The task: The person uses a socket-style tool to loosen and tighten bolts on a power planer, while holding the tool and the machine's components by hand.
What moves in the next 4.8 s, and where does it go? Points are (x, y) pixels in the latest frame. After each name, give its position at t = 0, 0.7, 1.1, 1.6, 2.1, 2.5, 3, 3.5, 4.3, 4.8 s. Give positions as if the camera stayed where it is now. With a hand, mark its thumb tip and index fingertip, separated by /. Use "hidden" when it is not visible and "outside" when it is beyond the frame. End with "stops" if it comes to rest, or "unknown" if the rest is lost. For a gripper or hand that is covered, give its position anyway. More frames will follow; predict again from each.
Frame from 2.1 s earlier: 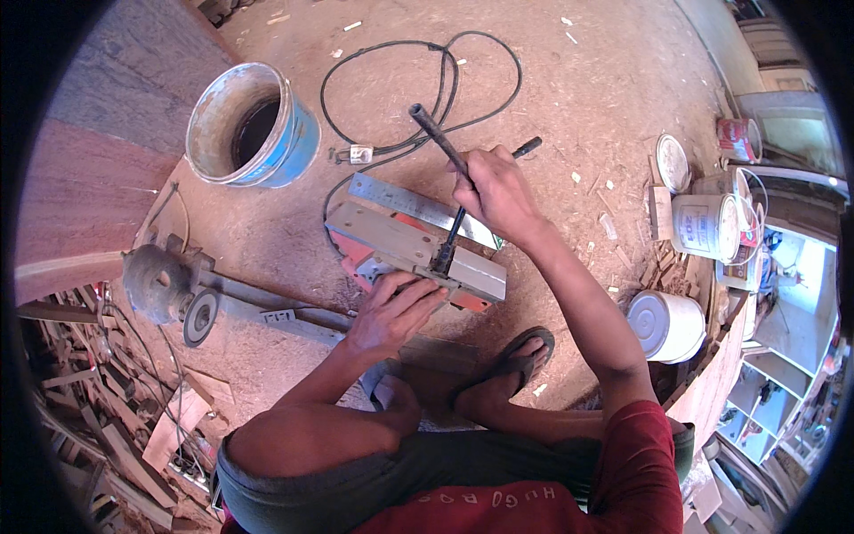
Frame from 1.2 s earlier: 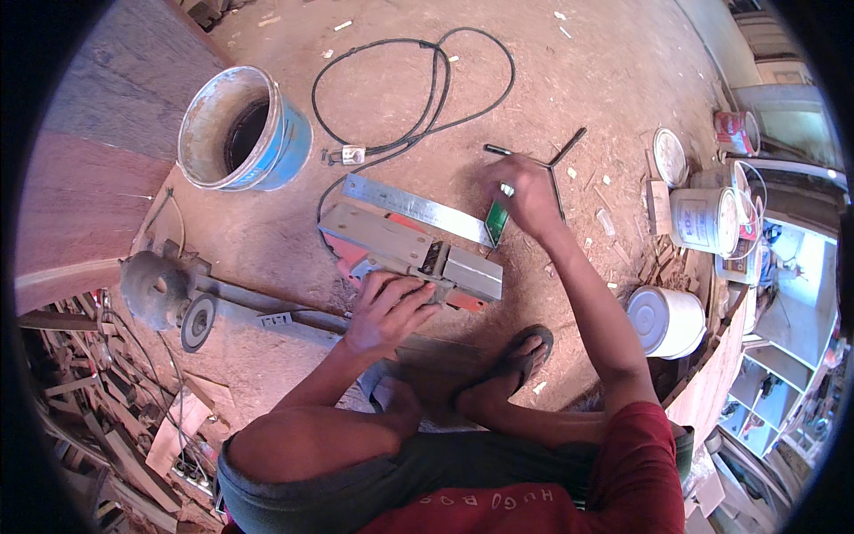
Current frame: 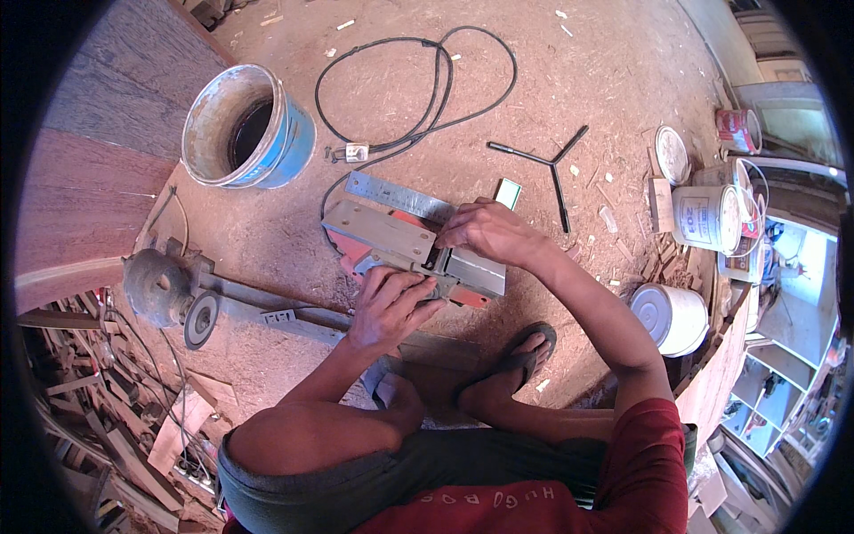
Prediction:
right hand: (457, 243)/(445, 241) (458, 244)/(444, 240) (459, 245)/(444, 241) (461, 243)/(448, 240) (452, 245)/(445, 239) (447, 244)/(447, 240) (452, 259)/(441, 258) (454, 265)/(438, 261) (442, 269)/(438, 262) (447, 252)/(449, 244)

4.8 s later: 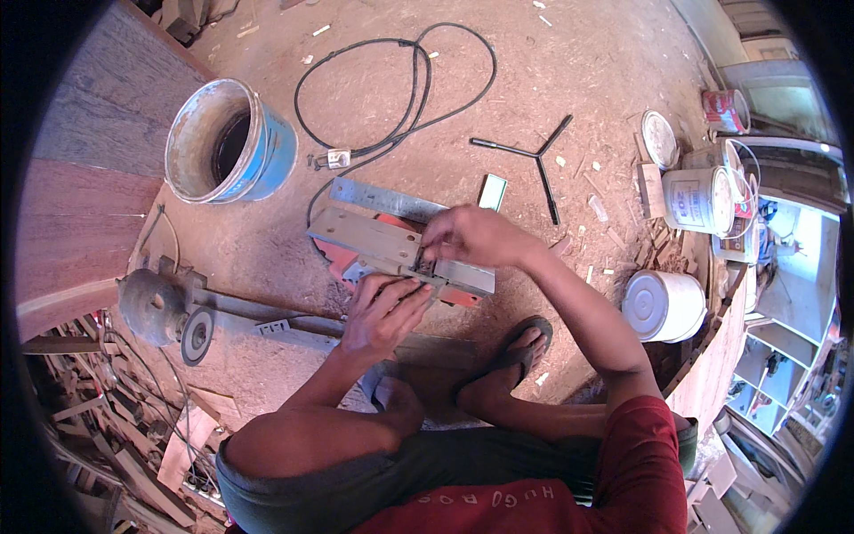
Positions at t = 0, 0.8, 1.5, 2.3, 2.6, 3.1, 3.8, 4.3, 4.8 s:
steel try square with green handle: (408, 207) (451, 200) (433, 223) stops
right hand: (434, 252)/(436, 244) (517, 167)/(506, 166) (525, 181)/(521, 192) (519, 194)/(516, 206) stops

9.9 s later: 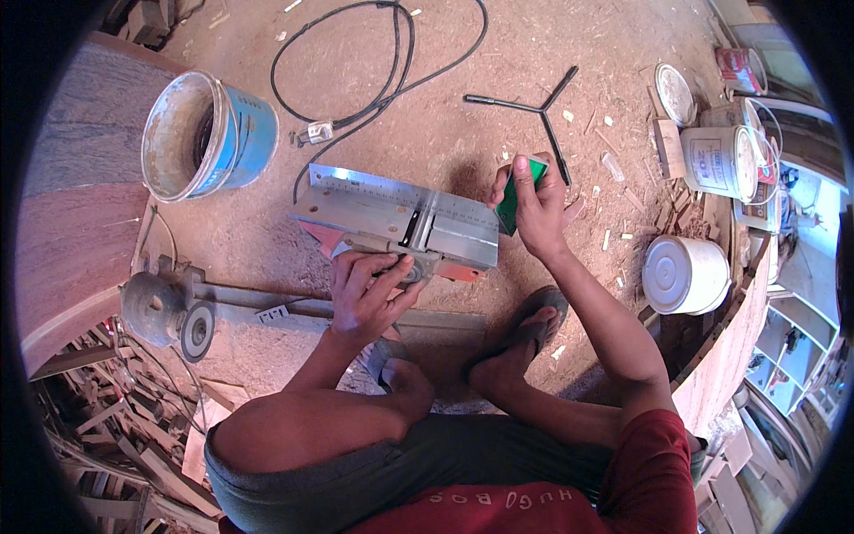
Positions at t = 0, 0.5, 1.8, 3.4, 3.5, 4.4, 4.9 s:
steel try square with green handle: (418, 198) (415, 199) (416, 198) (405, 222) stops
right hand: (517, 157)/(516, 170) (518, 158)/(517, 169) (518, 158)/(517, 169) (522, 170)/(521, 183) (522, 172)/(521, 185) stops

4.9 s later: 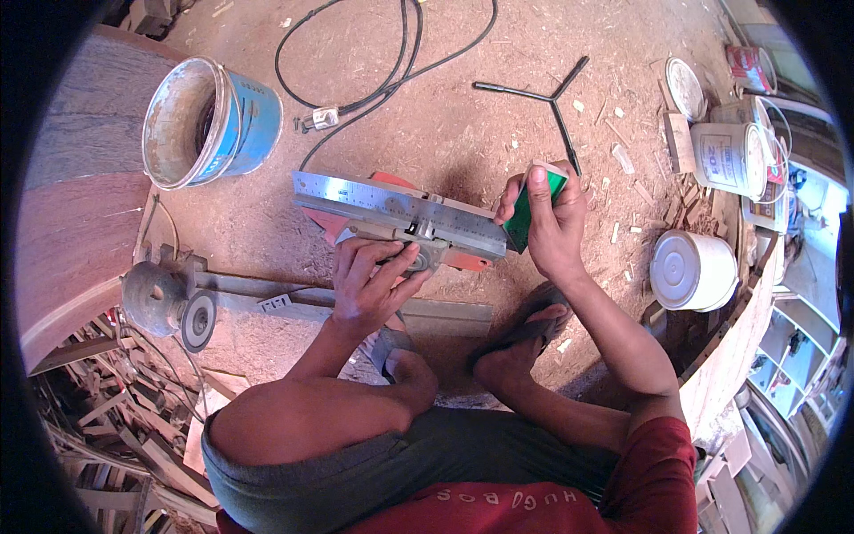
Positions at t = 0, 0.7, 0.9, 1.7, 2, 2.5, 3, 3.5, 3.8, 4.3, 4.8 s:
black Y-shaped socket wrench: (552, 99) (552, 99) (552, 99) (552, 99) (552, 99) (552, 99) (552, 99) (555, 94) (607, 74) (625, 17) (584, 2)
steel try square with green handle: (416, 210) (417, 209) (418, 209) (419, 209) (418, 208) (420, 209) (433, 124) (421, 120) stops
right hand: (533, 166)/(530, 177) (531, 168)/(529, 178) (532, 167)/(530, 179) (531, 167)/(531, 178) (532, 168)/(532, 179) (537, 164)/(530, 175) (526, 134)/(516, 142) (556, 105)/(549, 89) (601, 73)/(607, 65) (609, 12)/(589, 15) (574, 6)/outside

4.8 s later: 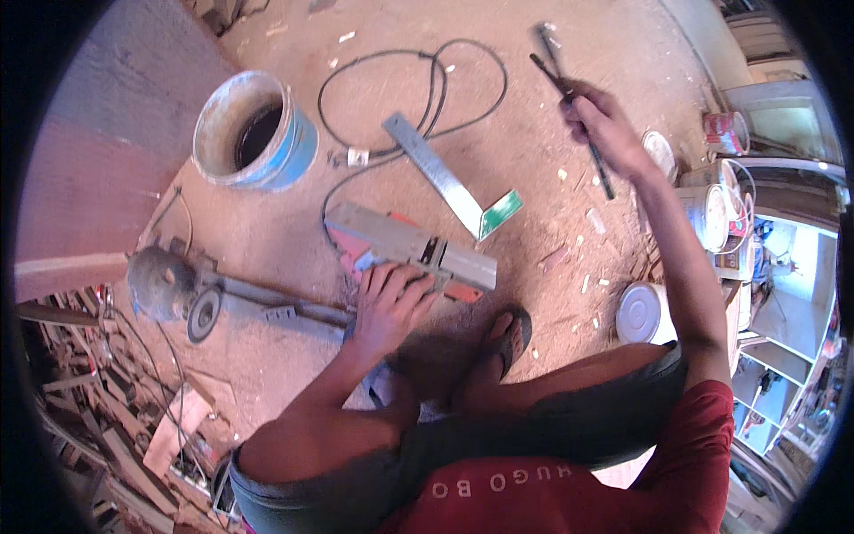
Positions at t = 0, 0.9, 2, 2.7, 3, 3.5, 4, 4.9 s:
black Y-shaped socket wrench: (574, 101) (473, 172) (458, 175) (452, 180) (451, 179) (453, 178) (455, 178) (464, 170)
left hand: (430, 300)/(427, 280) (415, 310)/(433, 282) stops
right hand: (567, 97)/(555, 81) (474, 198)/(469, 185) (469, 203)/(463, 193) (464, 203)/(457, 193) (466, 203)/(459, 193) (471, 199)/(458, 195) (470, 202)/(458, 194) (475, 188)/(469, 181)

